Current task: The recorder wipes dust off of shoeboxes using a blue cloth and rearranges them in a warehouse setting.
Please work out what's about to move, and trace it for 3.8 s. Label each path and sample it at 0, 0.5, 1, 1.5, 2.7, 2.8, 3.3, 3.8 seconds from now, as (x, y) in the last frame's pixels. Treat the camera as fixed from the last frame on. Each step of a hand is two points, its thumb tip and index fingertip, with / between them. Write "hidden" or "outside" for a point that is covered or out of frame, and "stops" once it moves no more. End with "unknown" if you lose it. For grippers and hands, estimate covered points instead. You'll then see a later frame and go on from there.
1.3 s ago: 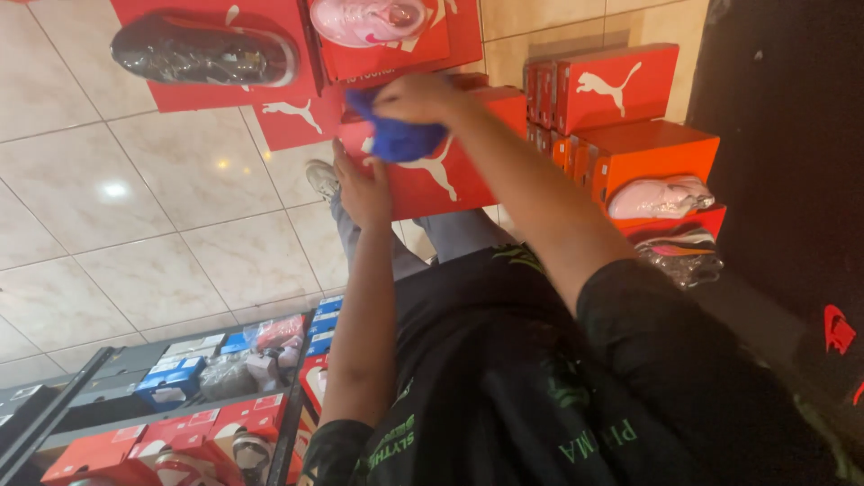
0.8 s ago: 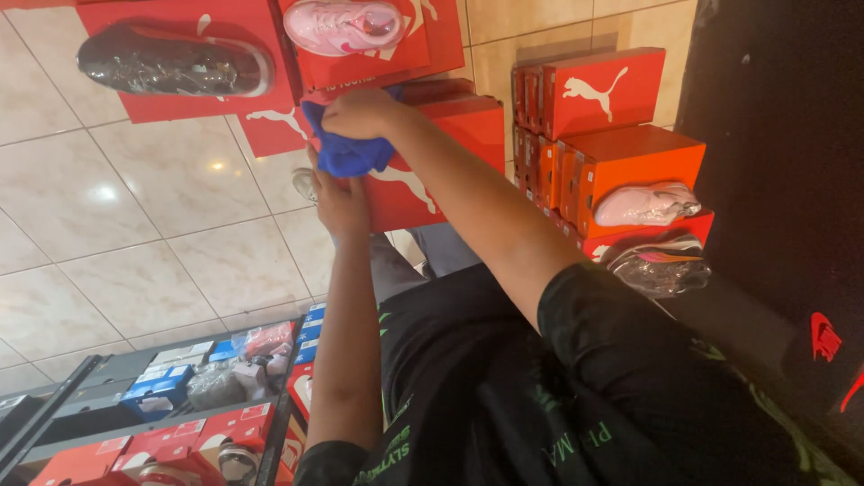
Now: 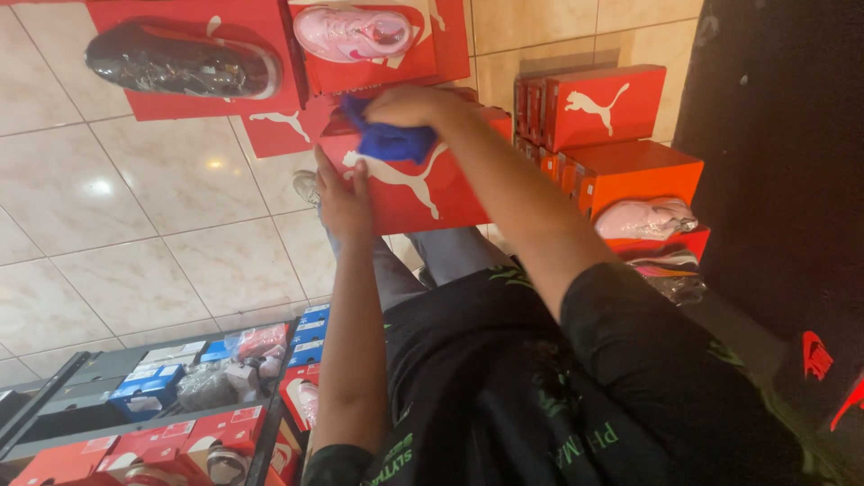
blue cloth: (391, 138) (382, 142) (470, 168) (496, 204) (494, 233) (460, 227) (471, 212) (425, 219)
stack of red Puma shoeboxes: (412, 173) (413, 172) (409, 169) (412, 164) (431, 176) (427, 178) stops
left hand: (359, 164)/(315, 148) (356, 164)/(314, 145) (360, 164)/(313, 145) (358, 162)/(312, 145) (424, 138)/(421, 110) (436, 133)/(431, 111) (439, 128)/(425, 127) (437, 125)/(420, 125)
right hand: (369, 118)/(378, 134) (368, 115)/(376, 131) (463, 201)/(463, 168) (487, 187)/(492, 175) (509, 230)/(505, 227) (477, 223)/(475, 219) (492, 216)/(484, 208) (449, 215)/(449, 211)

